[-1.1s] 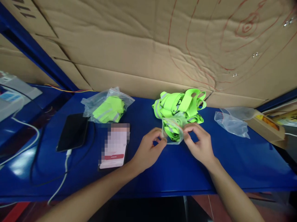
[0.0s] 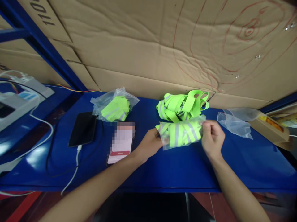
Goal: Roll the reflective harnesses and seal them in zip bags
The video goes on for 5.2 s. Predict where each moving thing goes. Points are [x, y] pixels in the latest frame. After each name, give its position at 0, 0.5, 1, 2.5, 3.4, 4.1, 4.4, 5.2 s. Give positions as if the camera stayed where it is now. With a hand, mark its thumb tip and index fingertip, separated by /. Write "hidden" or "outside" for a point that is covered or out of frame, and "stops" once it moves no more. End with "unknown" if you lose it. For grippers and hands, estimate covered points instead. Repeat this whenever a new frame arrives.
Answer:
neon green reflective harness: [180, 134] [174, 129] [169, 134] stops
clear zip bag: [183, 133] [241, 109] [224, 118] stops
neon green reflective harness: [116, 109] [116, 109] [119, 105] [156, 113] [159, 117] [158, 123] [157, 121] [161, 114]
clear zip bag: [117, 105] [117, 105] [118, 103] [157, 116] [160, 119] [161, 125] [160, 124] [166, 118]
left hand: [176, 137]/[173, 132] [165, 129]/[159, 121] [132, 104]/[124, 89] [161, 125]/[158, 129] [164, 124]/[160, 128] [157, 134]/[163, 112] [156, 132]/[160, 112] [163, 133]/[148, 90]
right hand: [204, 121]/[201, 124] [268, 114]/[270, 120] [207, 124]/[207, 118] [164, 125]/[167, 128] [167, 123]/[170, 130] [164, 125]/[166, 122] [161, 128]/[164, 113] [168, 127]/[169, 124]

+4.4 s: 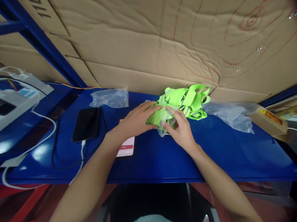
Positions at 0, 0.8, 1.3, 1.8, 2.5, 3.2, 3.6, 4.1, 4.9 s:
neon green reflective harness: [172, 126] [172, 126] [172, 126] [172, 126] [172, 126] [185, 122] [179, 131] [179, 126] [177, 118]
neon green reflective harness: [159, 116] [164, 108] [173, 112] [189, 127] [219, 128] stops
clear zip bag: [162, 118] [169, 111] [175, 113] [184, 122] [132, 95] [129, 97] stops
left hand: [158, 127]/[161, 107] [166, 126]/[150, 84] [158, 108]/[160, 97] [167, 108]/[171, 103] [129, 86]/[120, 81] [173, 120]/[171, 119] [178, 128]/[172, 115] [176, 132]/[170, 118] [163, 121]/[161, 108]
right hand: [163, 122]/[166, 108] [170, 121]/[171, 118] [179, 121]/[180, 112] [199, 139]/[201, 140] [224, 138]/[234, 131] [191, 127]/[189, 115] [186, 118]/[185, 120] [195, 122]/[189, 109] [185, 120]/[185, 114]

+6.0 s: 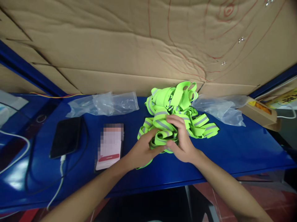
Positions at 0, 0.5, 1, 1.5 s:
neon green reflective harness: [159, 129] [165, 127] [163, 132] [159, 132]
left hand: [169, 145]/[168, 132] [156, 137]/[161, 127] [165, 142]/[162, 130] [162, 138]/[159, 131]
right hand: [167, 140]/[167, 121] [167, 140]/[166, 135] [180, 123]/[181, 121] [170, 132]/[164, 125]

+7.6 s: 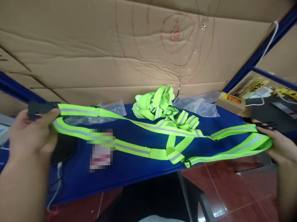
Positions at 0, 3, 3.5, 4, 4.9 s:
neon green reflective harness: [162, 141] hidden [152, 140] [157, 137] [160, 134]

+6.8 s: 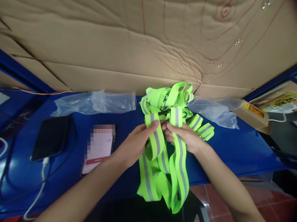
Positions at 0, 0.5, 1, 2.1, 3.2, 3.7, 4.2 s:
neon green reflective harness: [164, 157] [162, 162] [159, 156] [164, 155] [165, 144] [163, 150] [163, 150]
left hand: [161, 121]/[166, 124] [171, 141]/[171, 142] [168, 131]/[166, 121] [181, 154]/[177, 145] [170, 147]/[161, 106] [163, 127]/[164, 126] [172, 138]/[169, 128]
right hand: [166, 125]/[163, 129] [159, 146]/[160, 156] [165, 138]/[169, 108] [177, 124]/[174, 120] [199, 134]/[196, 125] [171, 127]/[168, 123] [173, 122]/[165, 127]

